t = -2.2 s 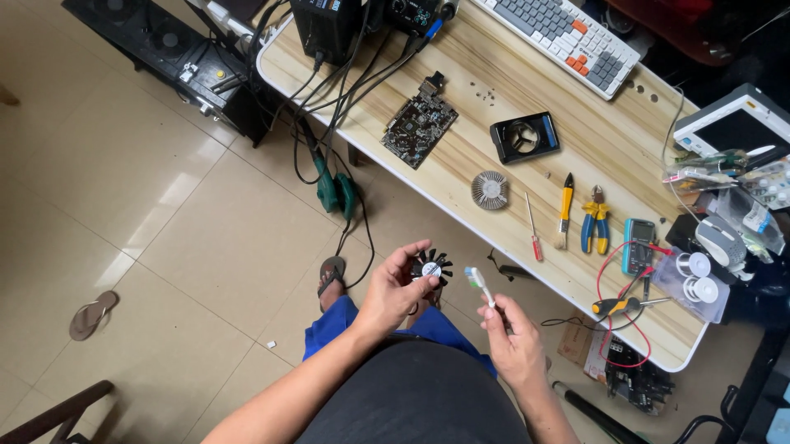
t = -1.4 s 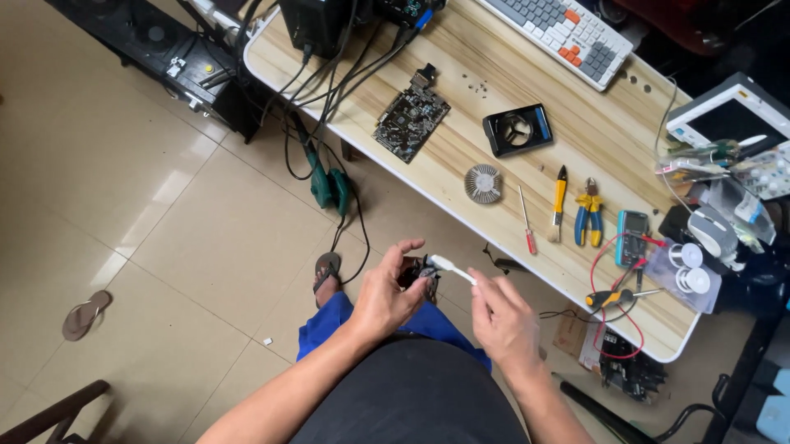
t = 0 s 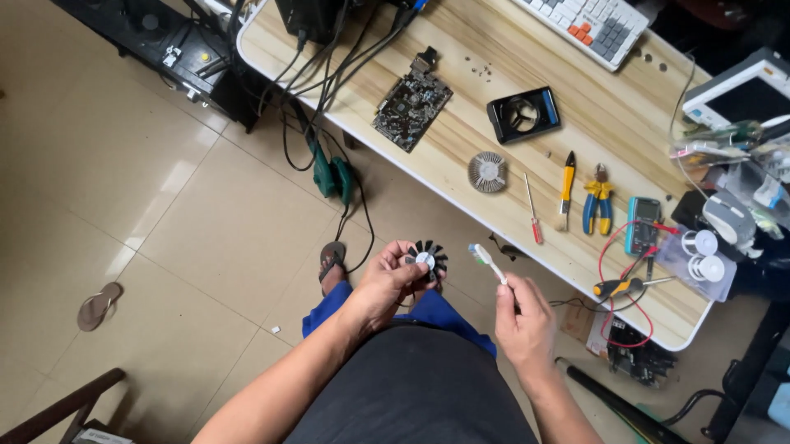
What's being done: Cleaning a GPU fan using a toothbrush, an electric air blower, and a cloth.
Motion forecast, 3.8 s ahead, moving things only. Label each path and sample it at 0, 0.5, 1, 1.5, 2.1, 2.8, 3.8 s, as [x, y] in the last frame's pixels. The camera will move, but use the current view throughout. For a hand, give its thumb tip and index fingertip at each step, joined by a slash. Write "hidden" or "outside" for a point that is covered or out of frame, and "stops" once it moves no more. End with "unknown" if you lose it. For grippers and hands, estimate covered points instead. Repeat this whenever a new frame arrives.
small black GPU fan: [426, 261] [428, 240] [410, 234] [406, 240] [388, 259] [274, 273] [298, 252]
white and blue toothbrush: [501, 277] [462, 265] [456, 270] [474, 261] [522, 209] [523, 202] hidden
left hand: [426, 264]/[416, 252] [427, 246]/[415, 241] [421, 242]/[409, 232] [421, 246]/[406, 239] [407, 258]/[390, 254] [277, 267]/[276, 268] [302, 248]/[299, 246]
right hand: [505, 288]/[499, 277] [450, 272]/[443, 267] [450, 262]/[436, 262] [469, 258]/[459, 257] [519, 223]/[522, 215] [419, 285]/[416, 283] [344, 190]/[349, 182]

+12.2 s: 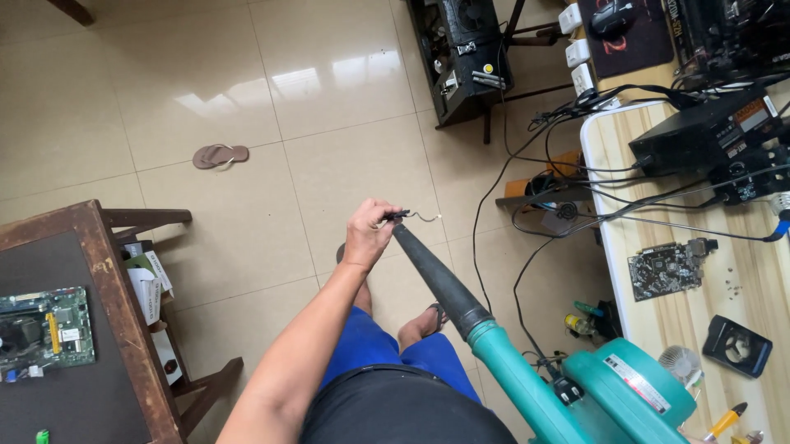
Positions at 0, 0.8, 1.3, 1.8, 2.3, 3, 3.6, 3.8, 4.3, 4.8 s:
small black GPU fan: [394, 216] [392, 204] [396, 204] [385, 215] [370, 270] [414, 247] [405, 262] [409, 259] [492, 291] [594, 425]
green electric air blower: hidden hidden hidden hidden [472, 271] [438, 185] [441, 165] [443, 171] stops
left hand: [400, 218]/[401, 209] [402, 207]/[389, 184] [394, 197]/[391, 198] [390, 208]/[387, 209] [375, 264]/[372, 266] [418, 244]/[416, 245] [404, 258]/[403, 258] [410, 257]/[409, 253] [487, 294]/[496, 290] [553, 358]/[558, 368]

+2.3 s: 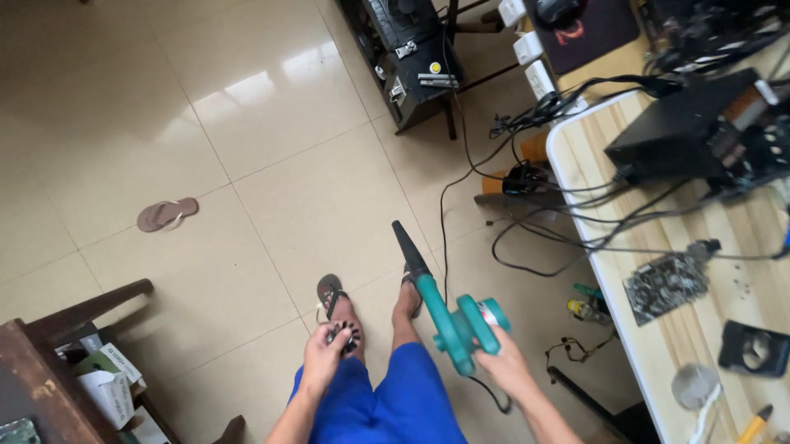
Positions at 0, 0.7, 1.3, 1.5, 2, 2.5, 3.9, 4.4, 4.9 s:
small black GPU fan: [343, 337] [389, 294] [384, 308] [386, 310] [467, 415] outside outside outside outside
green electric air blower: [454, 323] [408, 203] [409, 177] [413, 185] stops
left hand: [348, 328]/[345, 330] [393, 290]/[392, 290] [382, 305]/[382, 302] [387, 309]/[385, 302] outside/[467, 438] outside outside outside outside
right hand: [479, 354]/[474, 329] [425, 221]/[424, 212] [427, 197]/[434, 190] [421, 233]/[420, 232] [483, 397]/[459, 373] outside outside outside outside

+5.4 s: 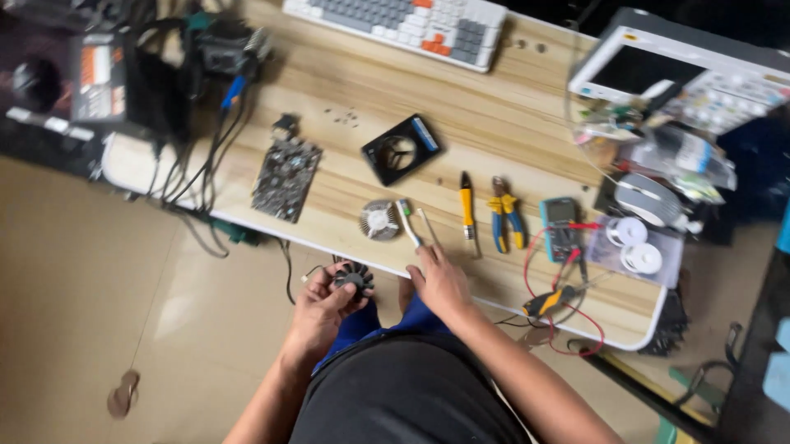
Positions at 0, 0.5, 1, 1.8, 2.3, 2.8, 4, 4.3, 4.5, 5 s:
small black GPU fan: [353, 281] [330, 294] [302, 311] [314, 336] [324, 332] [313, 327] [303, 314] stops
white and blue toothbrush: [415, 241] [416, 241] [357, 308] [351, 308] [347, 304] [333, 321] [346, 316] [350, 319] [332, 330] [318, 336]
left hand: [354, 284]/[351, 267] [324, 294]/[326, 276] [295, 309]/[301, 295] [310, 333]/[316, 311] [320, 334]/[323, 318] [322, 333]/[319, 314] [308, 320]/[306, 296] [300, 309]/[305, 307] [294, 310]/[298, 307] [294, 315]/[295, 309]
right hand: [412, 268]/[419, 254] [416, 260]/[422, 241] [378, 319]/[359, 305] [374, 313]/[351, 306] [367, 310]/[350, 302] [360, 318]/[343, 311] [361, 321]/[354, 314] [365, 325]/[354, 316] [354, 335]/[344, 326] [345, 337]/[332, 330]

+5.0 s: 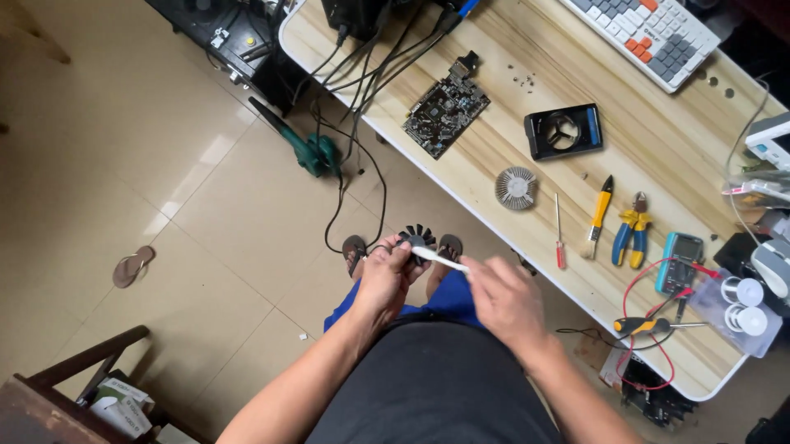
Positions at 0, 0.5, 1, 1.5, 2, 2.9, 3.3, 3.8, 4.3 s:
small black GPU fan: [416, 244] [400, 244] [385, 258] [442, 266] [509, 262] [646, 186] [651, 176] stops
white and blue toothbrush: [457, 265] [480, 296] [554, 282] [569, 245] stops
round finned aluminium heatsink: [517, 187] [517, 187] [517, 187] [517, 187] [517, 187] [514, 184] [522, 196] [454, 249] [332, 265]
left hand: [404, 243]/[404, 238] [395, 242]/[391, 235] [379, 229]/[394, 245] [445, 265]/[438, 251] [502, 261]/[502, 244] [510, 222]/[503, 162] [526, 216]/[503, 187] [417, 240]/[459, 235] [338, 280]/[347, 261]
right hand: [474, 277]/[463, 266] [486, 302]/[480, 294] [551, 298]/[547, 290] [564, 266]/[570, 244] [519, 263]/[517, 248] [649, 185]/[656, 180] [648, 203]/[653, 194] [476, 252]/[476, 224] [401, 281]/[399, 269]

